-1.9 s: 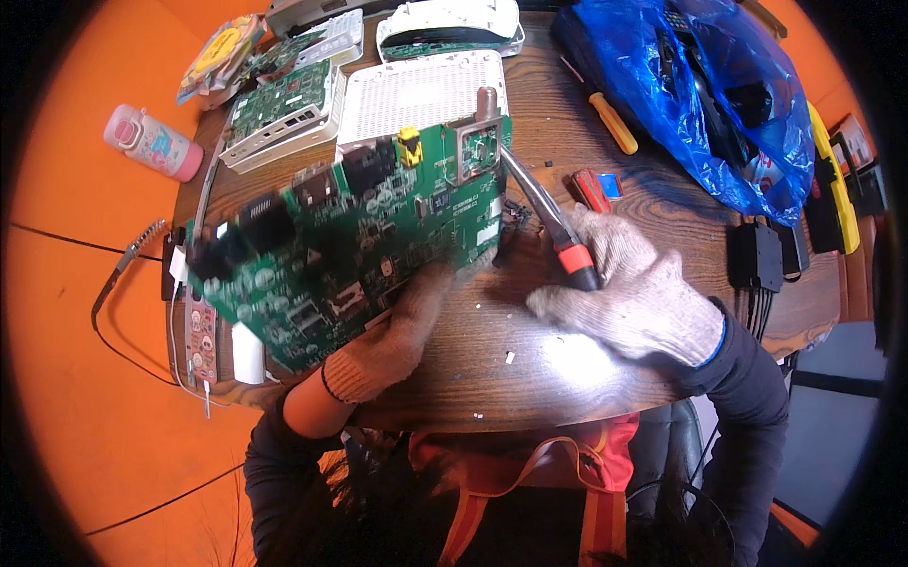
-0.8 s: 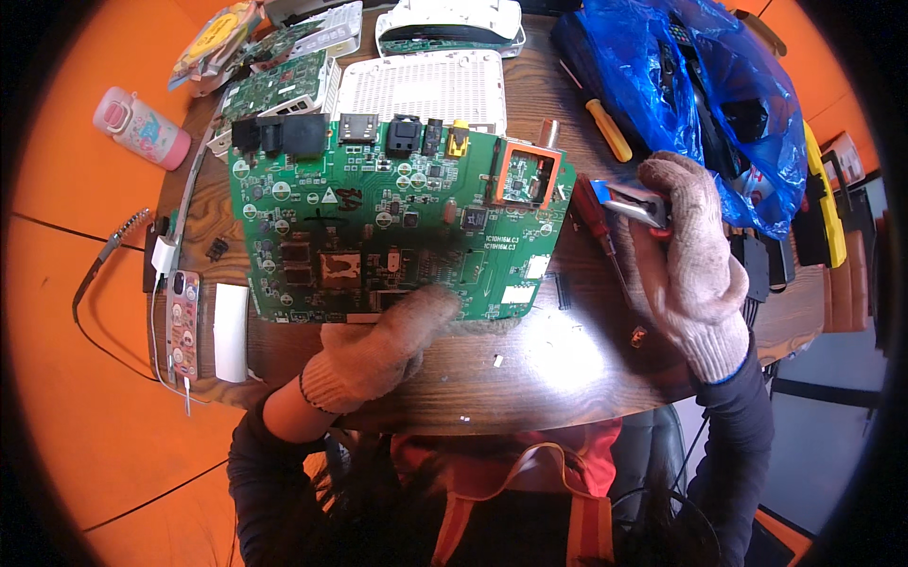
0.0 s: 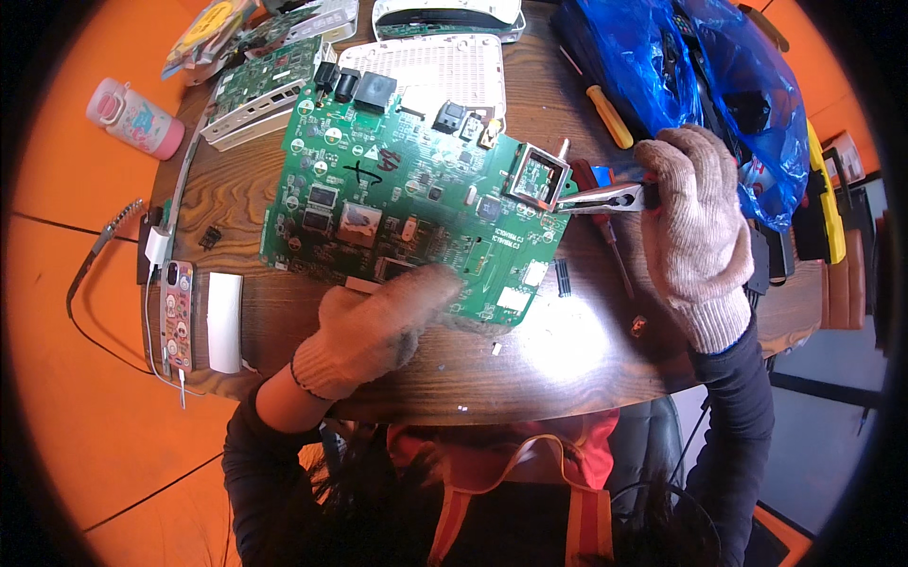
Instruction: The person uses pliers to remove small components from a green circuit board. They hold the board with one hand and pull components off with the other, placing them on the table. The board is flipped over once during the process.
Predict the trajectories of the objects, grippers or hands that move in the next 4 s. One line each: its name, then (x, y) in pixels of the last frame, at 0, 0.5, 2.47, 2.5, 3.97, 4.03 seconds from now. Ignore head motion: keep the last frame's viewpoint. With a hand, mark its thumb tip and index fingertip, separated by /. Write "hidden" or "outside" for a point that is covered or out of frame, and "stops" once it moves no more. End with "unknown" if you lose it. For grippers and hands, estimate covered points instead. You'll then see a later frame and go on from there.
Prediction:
green circuit board: (414, 203) (409, 203) (399, 192) (399, 192) (387, 189) (383, 189)
red-handled needle-nose pliers: (634, 197) (640, 191) (699, 235) (702, 232) (575, 198) (571, 198)
left hand: (417, 317)/(450, 283) (407, 296)/(428, 270) (365, 240)/(410, 209) (366, 240)/(411, 209) (361, 251)/(406, 235) (361, 253)/(403, 233)
right hand: (652, 187)/(645, 144) (659, 193)/(646, 144) (649, 279)/(649, 210) (651, 268)/(652, 202) (602, 222)/(596, 180) (602, 219)/(593, 176)

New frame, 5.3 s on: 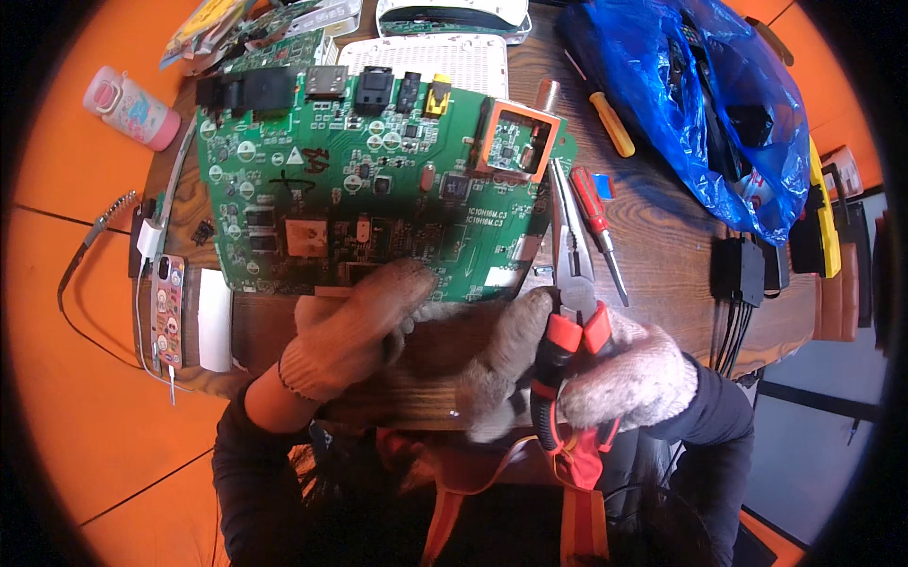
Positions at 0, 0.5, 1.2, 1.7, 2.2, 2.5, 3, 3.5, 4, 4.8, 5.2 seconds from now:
green circuit board: (377, 191) (388, 184) (387, 185) (382, 191) (373, 257) (377, 171) (381, 177) (367, 175) (370, 177) (370, 176) (355, 183)
red-handled needle-nose pliers: (577, 305) (685, 262) (615, 181) (606, 206) (613, 362) (638, 332) (671, 274) (600, 167) (593, 167) (587, 161) (580, 240)
left hand: (387, 321)/(405, 267) (391, 242)/(431, 206) (377, 256)/(416, 237) (380, 269)/(417, 252) (335, 281)/(399, 258) (368, 230)/(420, 201) (395, 230)/(457, 198) (400, 230)/(453, 191) (393, 236)/(426, 199) (397, 232)/(431, 193) (376, 241)/(412, 204)
right hand: (570, 408)/(496, 361) (645, 295)/(641, 211) (635, 201)/(631, 147) (611, 220)/(618, 187) (586, 449)/(581, 433) (643, 380)/(594, 369) (625, 306)/(619, 249) (615, 169)/(617, 115) (605, 174)/(605, 121) (607, 165)/(613, 124) (535, 284)/(546, 277)

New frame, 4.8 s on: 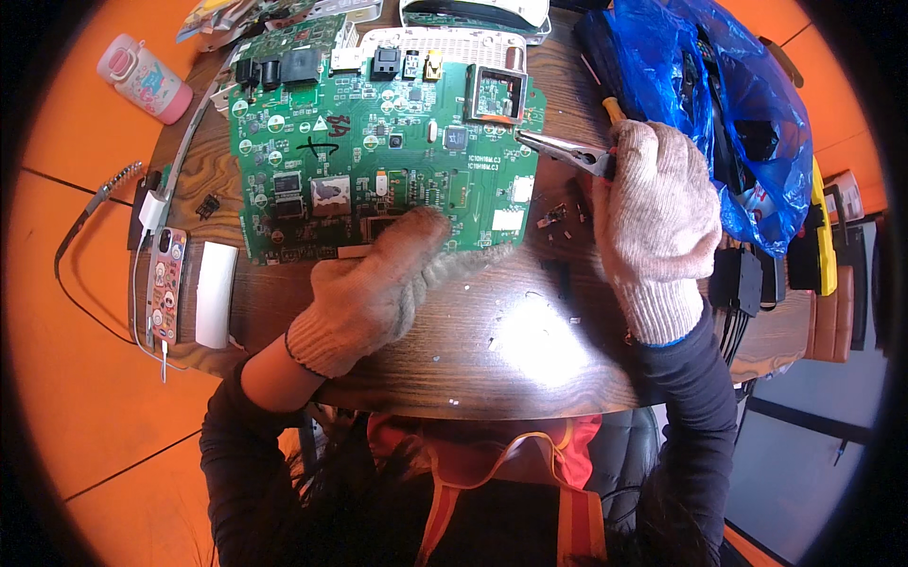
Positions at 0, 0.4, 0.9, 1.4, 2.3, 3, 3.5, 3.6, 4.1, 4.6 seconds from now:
green circuit board: (386, 159) (368, 165) (391, 156) (399, 161) (387, 143) (400, 154) (403, 158) (404, 158) (404, 163) (394, 162)
red-handled needle-nose pliers: (599, 162) (590, 234) (646, 230) (622, 152) (643, 275) (615, 278) (608, 326) (584, 341) (636, 179) (609, 170)
left hand: (409, 216)/(444, 181) (386, 224)/(423, 192) (410, 209)/(476, 185) (398, 226)/(440, 211) (396, 204)/(454, 187) (415, 205)/(469, 183) (406, 211)/(468, 187) (409, 211)/(472, 187) (397, 220)/(435, 200) (401, 240)/(435, 223)
right hand: (617, 166)/(626, 127) (545, 274)/(554, 269) (606, 245)/(617, 196) (644, 166)/(638, 116) (607, 326)/(585, 308) (569, 314)/(564, 277) (571, 344)/(569, 311) (567, 349)/(562, 311) (652, 188)/(654, 139) (633, 185)/(633, 146)

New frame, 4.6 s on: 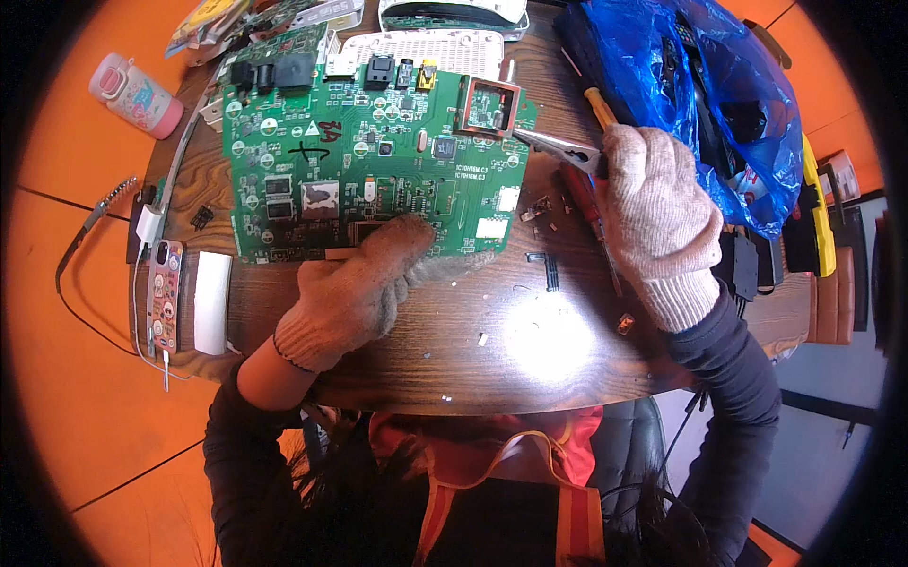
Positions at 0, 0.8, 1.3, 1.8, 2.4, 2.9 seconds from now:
green circuit board: (376, 164) (389, 162) (384, 164) (386, 160) (396, 170) (391, 168)
red-handled needle-nose pliers: (592, 160) (614, 153) (609, 110) (672, 194) (634, 204) (624, 208)
left hand: (386, 241)/(419, 222) (402, 221)/(444, 186) (378, 228)/(423, 212) (396, 207)/(453, 182) (408, 213)/(449, 194) (416, 199)/(445, 186)
right hand: (618, 174)/(614, 135) (633, 160)/(615, 110) (650, 128)/(649, 92) (638, 217)/(637, 177) (609, 230)/(613, 179) (610, 230)/(612, 181)

